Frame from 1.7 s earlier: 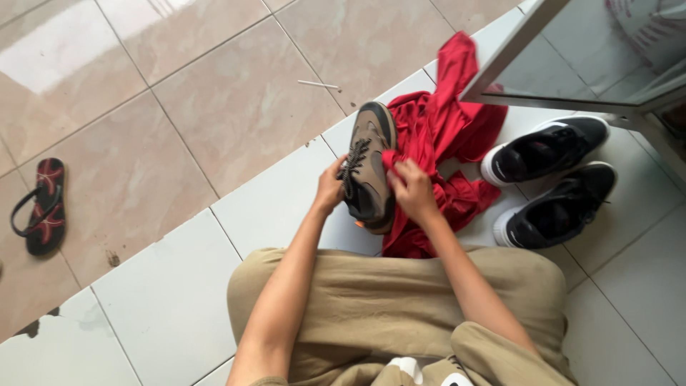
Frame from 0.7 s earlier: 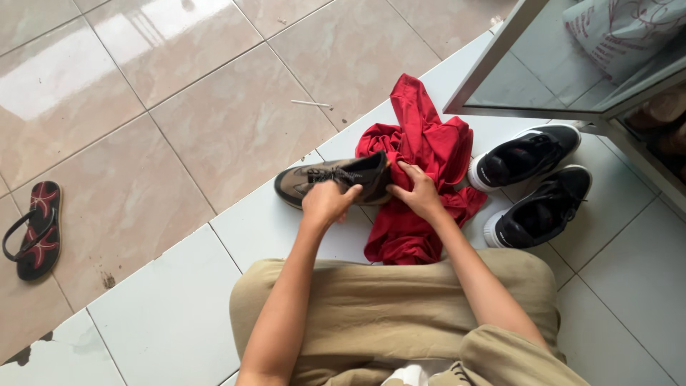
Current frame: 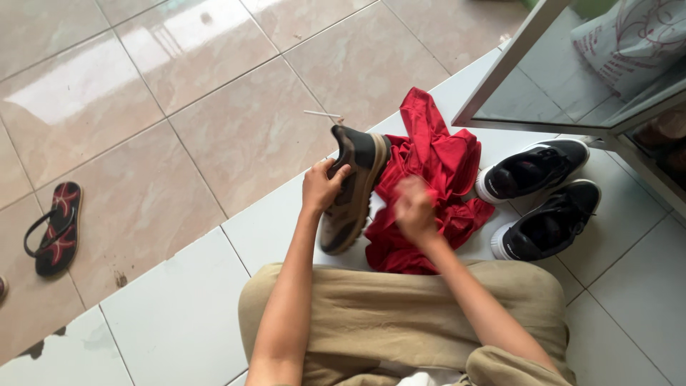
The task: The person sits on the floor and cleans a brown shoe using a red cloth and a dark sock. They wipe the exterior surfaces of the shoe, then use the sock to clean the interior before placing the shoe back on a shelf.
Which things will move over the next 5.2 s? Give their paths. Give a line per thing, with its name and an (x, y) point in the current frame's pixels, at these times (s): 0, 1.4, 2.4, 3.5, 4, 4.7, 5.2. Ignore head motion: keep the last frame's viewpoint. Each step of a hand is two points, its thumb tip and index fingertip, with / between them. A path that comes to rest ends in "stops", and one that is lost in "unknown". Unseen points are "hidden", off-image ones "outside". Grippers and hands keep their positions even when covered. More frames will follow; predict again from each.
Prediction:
brown lace-up shoe: (352, 190) (351, 192) (352, 225) (379, 225) (385, 236) stops
red cloth: (427, 182) (432, 206) (501, 252) stops
dark brown sock: hidden hidden (421, 232) (455, 216) (463, 253) (457, 247) (439, 228)
left hand: (350, 170)/(341, 168) (331, 167)/(329, 170) (356, 234)/(359, 227) (378, 228)/(360, 194) (448, 262)/(432, 238) (399, 238)/(402, 233) (344, 226)/(350, 222)
right hand: (401, 197)/(396, 185) (462, 221)/(468, 220) (431, 235)/(440, 229) (465, 223)/(470, 219) (485, 244)/(479, 235) (526, 229)/(511, 220) (542, 218)/(528, 212)

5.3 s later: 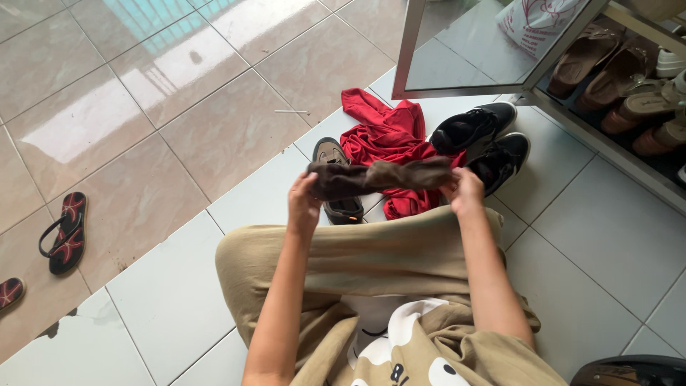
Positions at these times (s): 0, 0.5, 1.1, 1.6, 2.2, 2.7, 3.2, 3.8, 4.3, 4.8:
dark brown sock: (381, 177) (377, 181) (388, 190) (405, 187) (395, 192) (384, 158) (379, 186) (386, 195) (364, 197) (379, 196)
left hand: (314, 175)/(317, 169) (351, 176)/(344, 179) (345, 180)/(336, 177) (367, 174)/(379, 191) (388, 173)/(377, 156) (354, 168)/(381, 188) (377, 200)/(367, 165) (380, 198)/(382, 184) (352, 176)/(365, 176) (371, 205)/(377, 181)
right hand: (458, 166)/(457, 161) (407, 180)/(406, 176) (415, 166)/(407, 175) (417, 150)/(406, 153) (404, 178)/(398, 165) (391, 180)/(394, 167) (380, 194)/(382, 181) (385, 174)/(388, 172) (368, 219)/(364, 195) (382, 183)/(390, 188)

